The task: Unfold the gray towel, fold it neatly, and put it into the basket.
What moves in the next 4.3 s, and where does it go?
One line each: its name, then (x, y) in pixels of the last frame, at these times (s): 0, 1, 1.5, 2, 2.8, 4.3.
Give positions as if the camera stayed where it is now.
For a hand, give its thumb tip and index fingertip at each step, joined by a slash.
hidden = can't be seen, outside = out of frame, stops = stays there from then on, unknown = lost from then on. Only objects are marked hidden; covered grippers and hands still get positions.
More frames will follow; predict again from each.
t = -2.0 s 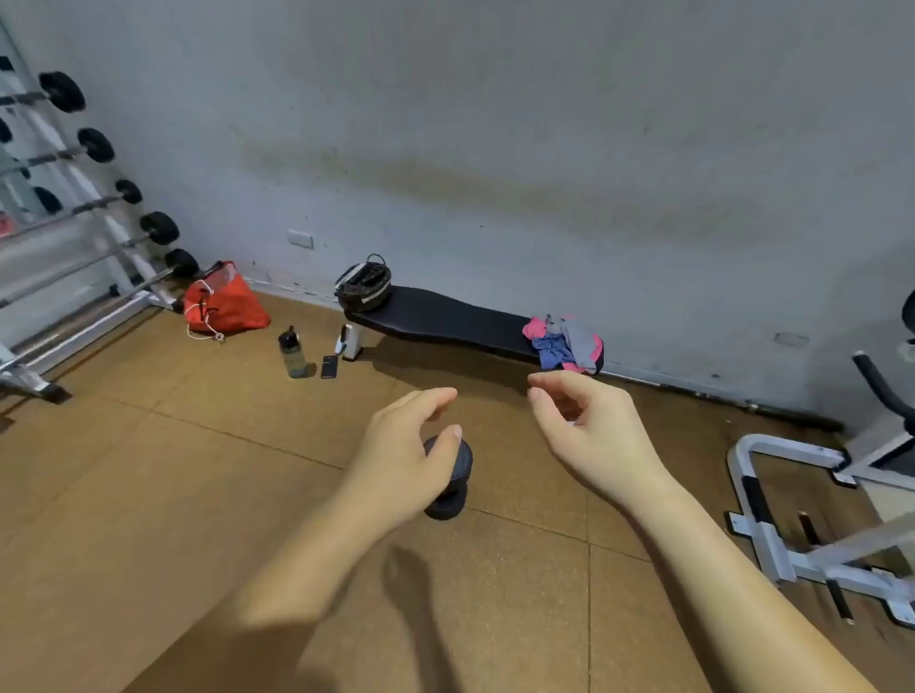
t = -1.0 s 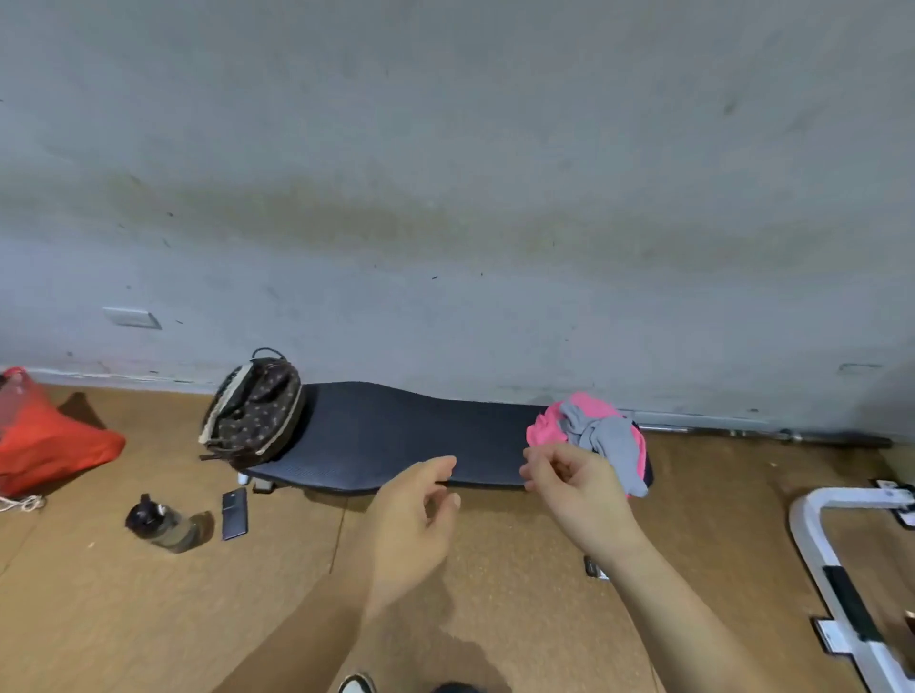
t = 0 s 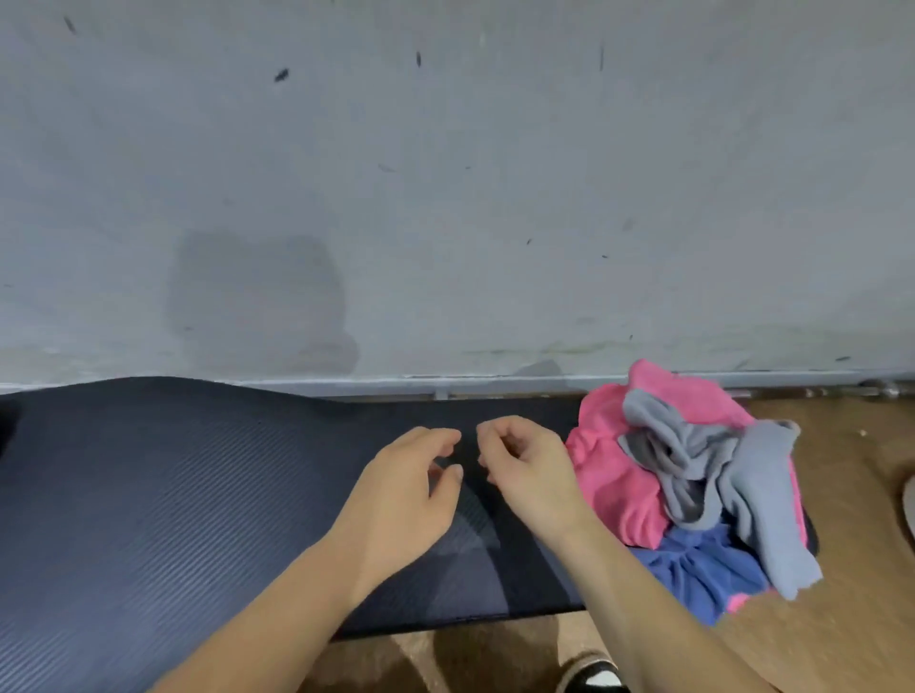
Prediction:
gray towel: (722, 472) (684, 435) (708, 385) (349, 588) (288, 639) (369, 540)
left hand: (455, 470)/(462, 434) (551, 522)/(559, 474) outside/(495, 457) (326, 548)/(296, 490) (272, 617)/(260, 626) (163, 484)/(163, 480)
right hand: (483, 435)/(474, 445) (788, 369)/(771, 372) outside (363, 431)/(323, 433) (281, 636)/(192, 531) (505, 437)/(491, 403)

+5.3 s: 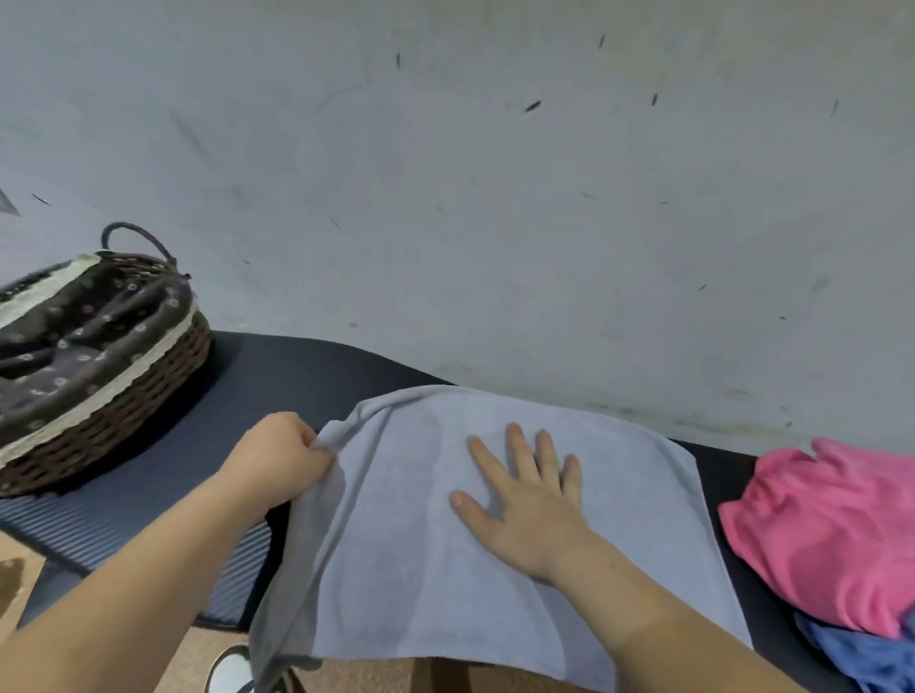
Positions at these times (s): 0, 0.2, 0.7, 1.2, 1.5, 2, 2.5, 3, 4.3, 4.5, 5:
gray towel: (479, 536) (449, 531) (425, 512) (431, 496) (415, 497) (429, 503) (445, 512) (448, 508) (510, 528) (463, 508) (366, 516)
left hand: (328, 453)/(307, 463) (291, 396)/(282, 394) (354, 471)/(315, 425) (364, 461)/(344, 403) (622, 622)/(624, 527) (645, 683)/(654, 655) (626, 602)/(666, 619) (657, 622)/(651, 642) (765, 579)/(692, 622) (532, 503)/(506, 554) (218, 508)/(233, 527)
right hand: (457, 492)/(477, 434) (440, 484)/(460, 426) (403, 509)/(431, 442) (485, 454)/(499, 423) (622, 466)/(626, 436) (645, 462)/(652, 470) (681, 478)/(675, 455) (666, 480)/(666, 485) (738, 378)/(735, 396) (585, 353)/(581, 370) (364, 330)/(366, 347)

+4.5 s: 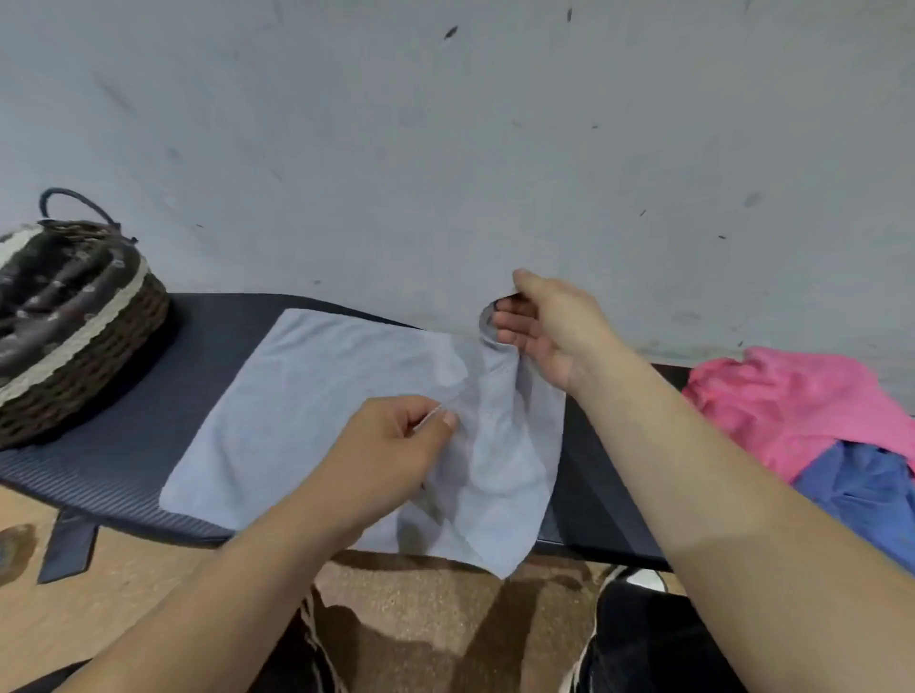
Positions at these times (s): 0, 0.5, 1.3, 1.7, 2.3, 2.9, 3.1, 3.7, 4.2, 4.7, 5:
gray towel: (400, 421) (321, 439) (393, 439) (388, 459) (385, 453) (383, 456) (377, 459) (383, 442) (424, 438) (444, 440) (446, 426)
left hand: (454, 407)/(435, 453) (178, 436)/(195, 453) (352, 474)/(333, 417) (259, 436)/(243, 433) (261, 435)/(257, 434) (249, 428)/(247, 431) (239, 429)/(239, 431) (304, 439)/(284, 438) (387, 441)/(374, 381) (438, 570)/(439, 449) (402, 506)/(432, 475)
right hand: (513, 277)/(510, 294) (309, 275)/(313, 292) (455, 394)/(482, 362) (376, 326)/(389, 323) (370, 307)/(375, 312) (366, 299)/(377, 305) (358, 302)/(369, 308) (450, 336)/(449, 329) (528, 415)/(537, 399) (470, 475)/(475, 409) (451, 576)/(456, 437)

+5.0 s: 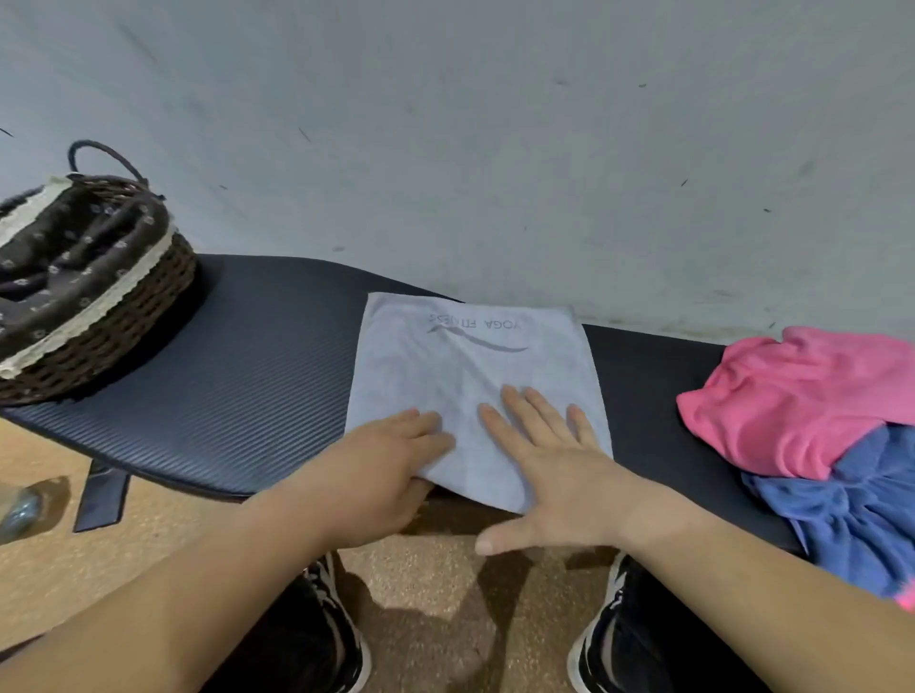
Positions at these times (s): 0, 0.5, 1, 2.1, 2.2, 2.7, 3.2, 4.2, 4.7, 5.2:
gray towel: (476, 393) (480, 375) (484, 436) (481, 417) (483, 416) (477, 415) (452, 414) (469, 418) (499, 431) (492, 420)
left hand: (432, 469)/(460, 440) (373, 423)/(383, 434) (340, 429)/(321, 441) (379, 354)/(369, 332) (422, 364)/(408, 318) (437, 390)/(439, 349) (402, 389)/(379, 374) (456, 340)/(431, 330) (539, 410)/(540, 387) (480, 418)/(433, 388)
right hand: (480, 538)/(484, 404) (581, 436)/(548, 431) (612, 466)/(608, 487) (587, 377)/(591, 357) (545, 382)/(557, 344) (501, 423)/(504, 373) (511, 411)/(519, 365) (493, 351)/(509, 380) (522, 370)/(537, 402) (533, 378)/(552, 374)

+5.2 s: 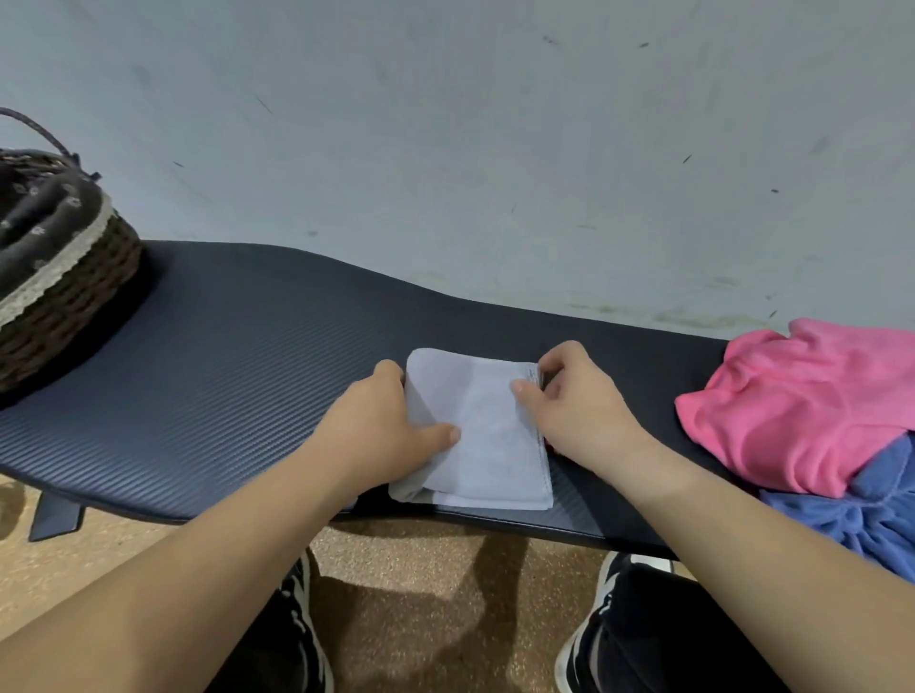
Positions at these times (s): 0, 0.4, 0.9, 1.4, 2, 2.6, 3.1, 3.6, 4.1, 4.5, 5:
gray towel: (472, 429) (453, 417) (478, 394) (498, 411) (414, 403) (28, 298) (147, 329) outside (131, 258) (154, 249) (163, 250)
wicker basket with floral lining: (57, 264) (57, 264) (57, 264) (57, 264) (57, 264) (57, 264) outside (30, 298) (15, 287) outside outside
left hand: (457, 428)/(405, 393) (440, 407)/(412, 405) (503, 389)/(471, 346) (502, 402)/(494, 406) (443, 397)/(427, 380) (48, 274)/outside (158, 308)/(94, 314) outside (84, 246)/(132, 245) (127, 236)/(131, 225) (149, 247)/(148, 226)
right hand: (518, 382)/(539, 376) (466, 466)/(474, 370) (439, 478)/(467, 369) (517, 367)/(515, 385) (450, 374)/(443, 392) (169, 298)/(169, 313) (200, 324)/(211, 327) (108, 279)/(96, 288) (80, 291)/(122, 246) (86, 267)/(137, 224) (109, 268)/(145, 236)

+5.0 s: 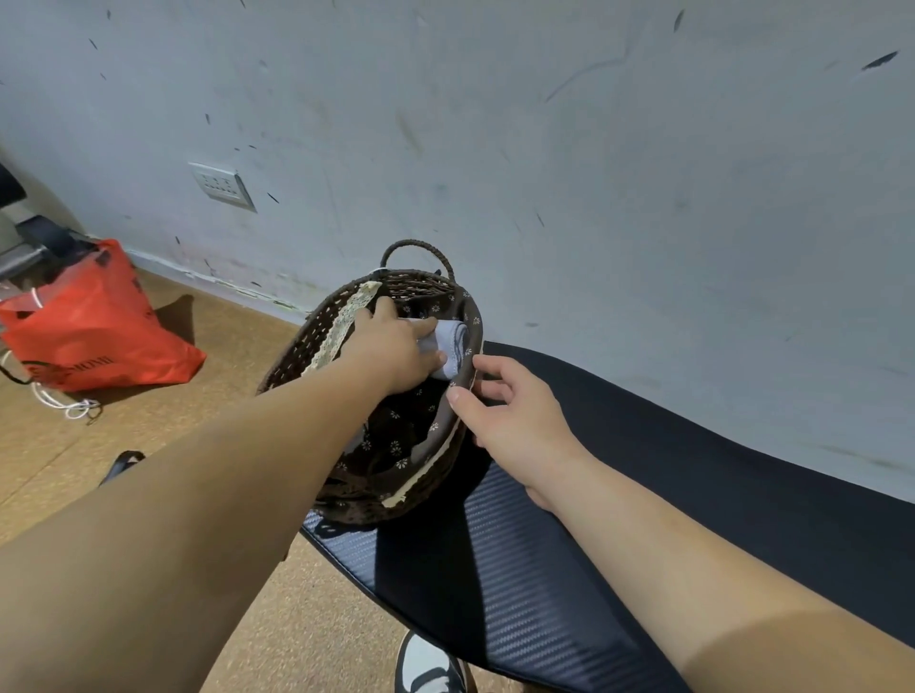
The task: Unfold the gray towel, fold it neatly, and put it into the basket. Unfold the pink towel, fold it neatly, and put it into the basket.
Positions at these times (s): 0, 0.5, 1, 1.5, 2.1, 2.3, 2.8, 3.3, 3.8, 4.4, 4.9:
gray towel: (440, 346) (441, 346) (402, 339) stops
pink towel: outside outside outside outside hidden hidden outside outside (846, 650) (877, 666) outside
wicker basket with floral lining: (379, 396) (545, 467) stops
left hand: (441, 348)/(435, 325) (431, 335)/(423, 328) (894, 583)/(862, 530) outside outside outside outside (802, 400)/(799, 399) (636, 558)/(574, 581) (794, 598)/(775, 601) (578, 584)/(583, 585)
right hand: (449, 387)/(467, 352) (521, 397)/(518, 379) (913, 588)/(903, 620) outside outside unknown

